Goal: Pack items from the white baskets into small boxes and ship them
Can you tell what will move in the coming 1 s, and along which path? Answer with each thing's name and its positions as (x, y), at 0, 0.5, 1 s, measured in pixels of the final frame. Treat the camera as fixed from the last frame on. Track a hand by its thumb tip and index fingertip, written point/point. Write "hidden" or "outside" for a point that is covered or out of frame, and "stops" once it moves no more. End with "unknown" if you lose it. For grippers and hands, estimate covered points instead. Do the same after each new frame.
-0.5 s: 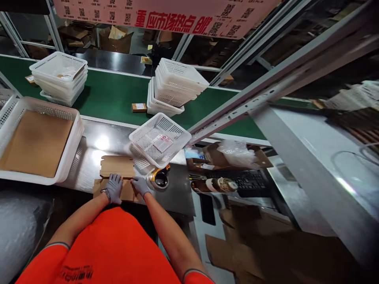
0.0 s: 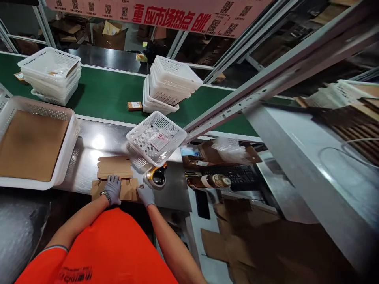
right hand: (139, 187)/(138, 188) (131, 196)/(130, 189) (134, 197)/(133, 187)

